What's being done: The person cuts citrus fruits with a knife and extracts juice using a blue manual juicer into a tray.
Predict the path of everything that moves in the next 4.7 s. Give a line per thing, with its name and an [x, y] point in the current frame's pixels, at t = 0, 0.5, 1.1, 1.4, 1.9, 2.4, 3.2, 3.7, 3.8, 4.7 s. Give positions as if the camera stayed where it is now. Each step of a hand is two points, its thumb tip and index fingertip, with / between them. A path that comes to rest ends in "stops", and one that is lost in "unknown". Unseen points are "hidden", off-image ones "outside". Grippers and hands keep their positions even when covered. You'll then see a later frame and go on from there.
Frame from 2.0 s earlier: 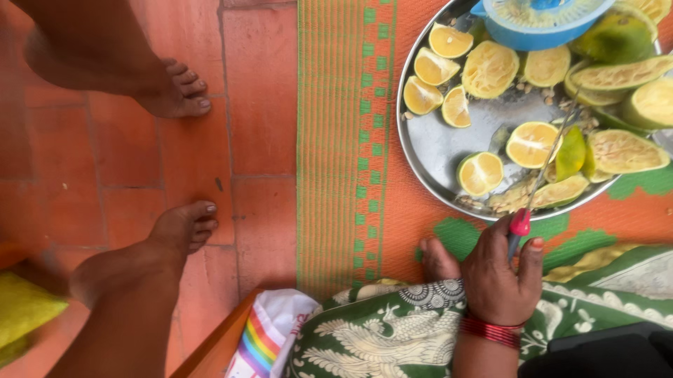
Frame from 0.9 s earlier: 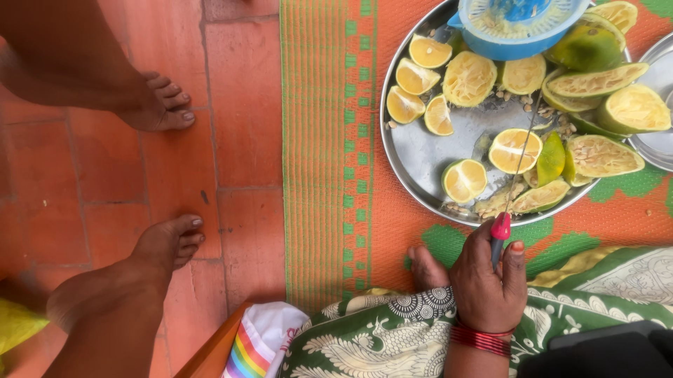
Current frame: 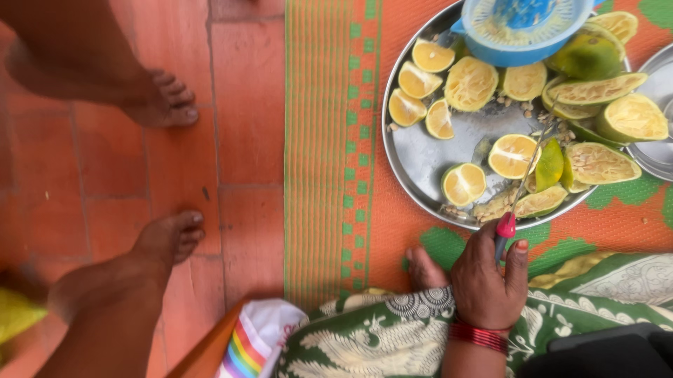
knife with pink and grey handle: [518, 196] [468, 221] [446, 230] [517, 212] [558, 194] [528, 200] [634, 216] [566, 191] [550, 204] [524, 194]
cut citrus piece: [463, 184] [463, 184] [463, 184] [463, 184] [463, 184] [463, 184] [463, 184] [504, 183] [503, 182] [495, 176]
left hand: [196, 216]/[193, 222] [344, 211]/[340, 205] [452, 251]/[443, 236] [526, 247]/[510, 223] [568, 233]/[550, 208] [544, 241]/[528, 216] [619, 257]/[562, 197] [516, 211]/[486, 161] [514, 211]/[485, 164] [507, 198]/[477, 163]
right hand: [540, 244]/[505, 220] [571, 212]/[545, 195] outside outside outside outside [610, 236]/[590, 229] [588, 242]/[588, 220] [569, 238]/[570, 217] [548, 233]/[552, 213]

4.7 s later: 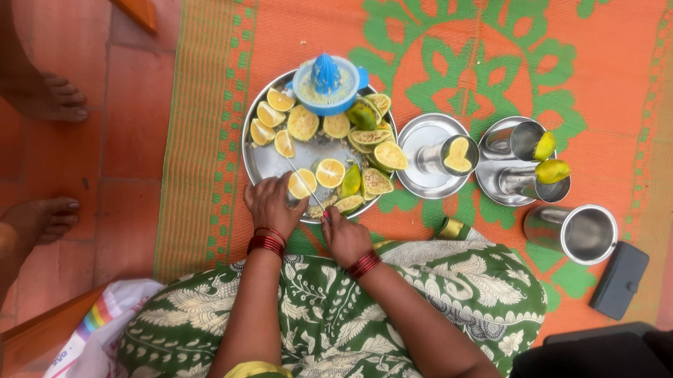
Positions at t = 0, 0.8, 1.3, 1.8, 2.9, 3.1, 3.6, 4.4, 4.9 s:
knife with pink and grey handle: [313, 195] [308, 192] [308, 190] [311, 192] [308, 190] [307, 188] [322, 208] [310, 188] [335, 215]
cut citrus piece: [302, 184] [304, 183] [303, 182] [303, 182] [301, 177] [300, 176] [297, 179] [293, 179] [286, 173]
left hand: [307, 198]/[288, 173] [309, 197]/[287, 174] [307, 197]/[287, 175] [307, 198]/[288, 174] [304, 192]/[284, 172] [303, 193]/[284, 172] [302, 191]/[282, 172] [296, 196]/[285, 167] [290, 189]/[276, 159]
right hand: [324, 220]/[331, 208] [314, 207]/[323, 207] [314, 208]/[322, 208] [318, 209]/[326, 206] [318, 216]/[326, 213] [317, 212]/[324, 212] [333, 233]/[340, 229] [315, 207]/[324, 208] [346, 241]/[354, 240]

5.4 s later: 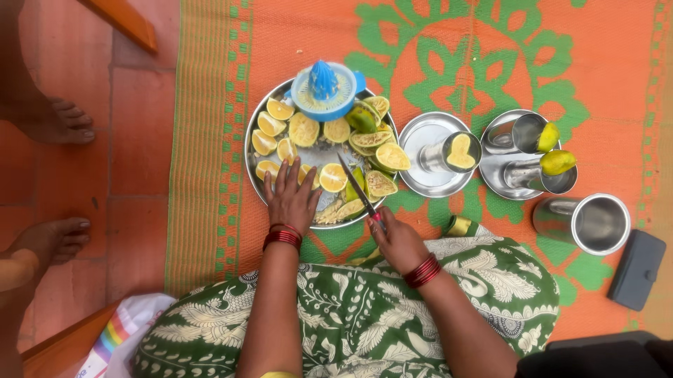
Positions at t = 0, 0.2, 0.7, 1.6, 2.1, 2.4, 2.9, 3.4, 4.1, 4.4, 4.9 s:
knife with pink and grey handle: [362, 196] [363, 195] [365, 193] [340, 212] [333, 214] [326, 210] [321, 208] [321, 209] [328, 215] [316, 205] [325, 214]
cut citrus piece: [333, 177] [333, 177] [334, 178] [312, 207] [310, 201] [311, 199] stops
left hand: [318, 190]/[312, 169] [312, 183]/[314, 165] [337, 192]/[322, 157] [323, 223]/[289, 196] [318, 218]/[296, 191] [318, 215]/[297, 188] [320, 214]/[298, 188] [318, 214]/[298, 189] stops
right hand: [370, 223]/[379, 215] [372, 220]/[381, 215] [372, 218]/[381, 214] [354, 237]/[360, 224] [346, 239]/[353, 225] [338, 233]/[345, 224] [331, 227]/[340, 224] [332, 228]/[341, 228] [336, 234]/[343, 230] [326, 223]/[334, 225] [339, 238]/[345, 233]

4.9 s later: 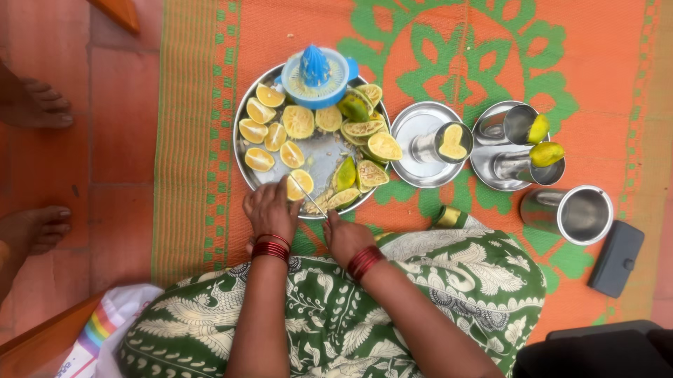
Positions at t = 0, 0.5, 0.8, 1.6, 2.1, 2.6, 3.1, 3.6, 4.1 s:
knife with pink and grey handle: [312, 202] [313, 202] [327, 219] [311, 201] [325, 217] [329, 206] [334, 192] [339, 185] [346, 187]
cut citrus piece: [300, 184] [295, 183] [292, 180] [291, 186] [286, 185] [285, 181] [261, 160] [272, 123] [273, 120]
citrus wedge: hidden hidden [298, 174] [303, 177] [312, 189] stops
left hand: [302, 203]/[284, 177] [298, 197]/[279, 176] [295, 194]/[276, 172] [294, 200]/[282, 173] [288, 193]/[279, 173] [295, 196]/[271, 165] [277, 169]/[246, 147] [288, 144]/[249, 109] [320, 204]/[312, 166]
right hand: [326, 226]/[333, 221] [320, 223]/[328, 224] [338, 241]/[346, 241] [319, 219]/[328, 219] [329, 235]/[339, 237] [342, 229]/[351, 222] [342, 217]/[350, 209] [345, 208]/[352, 207] [351, 205]/[350, 214]

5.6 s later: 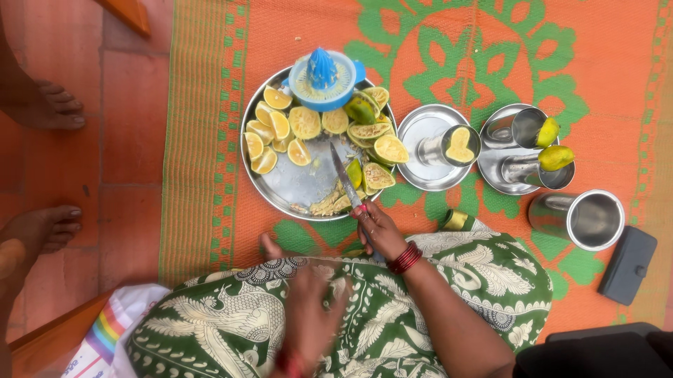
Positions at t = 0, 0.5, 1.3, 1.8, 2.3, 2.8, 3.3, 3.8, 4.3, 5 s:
knife with pink and grey handle: [350, 191] [350, 195] [356, 203] [357, 199] [357, 199] [376, 189] [367, 187] [363, 180] stops
citrus wedge: [299, 152] [299, 152] [299, 152] [299, 152] [299, 152] [299, 152] [299, 152] [299, 152] [302, 155] [258, 126]
left hand: [183, 209]/[168, 212] [78, 209]/[73, 225] [78, 208]/[73, 226] [81, 208]/[77, 226] [80, 208]/[74, 220] unknown
right hand: [357, 210]/[355, 219] [357, 216]/[355, 224] [361, 224]/[358, 229] [362, 221]/[361, 227] [362, 222]/[358, 225] [376, 209]/[370, 212] [371, 206]/[366, 211] [366, 201]/[360, 205] stops

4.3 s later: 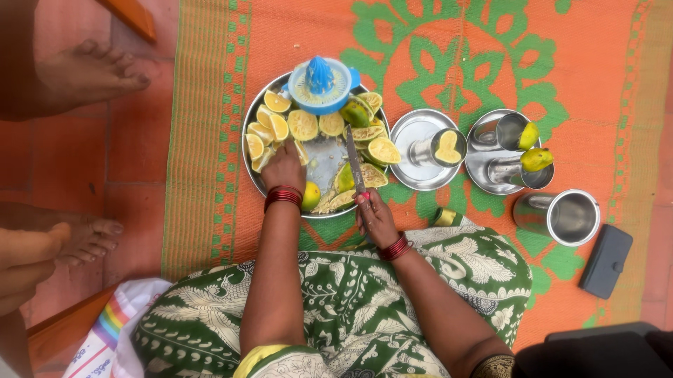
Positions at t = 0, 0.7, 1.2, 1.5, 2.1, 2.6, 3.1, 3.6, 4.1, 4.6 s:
knife with pink and grey handle: [356, 175] [355, 177] [355, 178] [367, 187] [323, 166] [319, 152] [290, 178] [284, 188] [286, 187] [291, 187]
citrus wedge: [300, 152] [258, 123] [258, 117] stops
whole green-yellow citrus fruit: [308, 195] [308, 195] [309, 189] [306, 190] [299, 183] [292, 173] [289, 195] [291, 201] [291, 200] [291, 195]
left hand: [304, 169]/[286, 142] [269, 136]/[243, 109] [319, 208]/[305, 171] [322, 204]/[298, 172] [312, 195]/[297, 165] [267, 166]/[296, 164] [264, 173]/[286, 171] [267, 174]/[290, 182] [267, 175]/[290, 183] [261, 173]/[288, 179]
right hand: [360, 197]/[354, 201] [358, 197]/[352, 200] [364, 192]/[357, 201] [372, 194]/[362, 199] [313, 187]/[330, 168] [321, 167]/[323, 181] [290, 214]/[312, 189] [290, 223]/[309, 195] [289, 223]/[306, 199] [287, 216]/[305, 206]

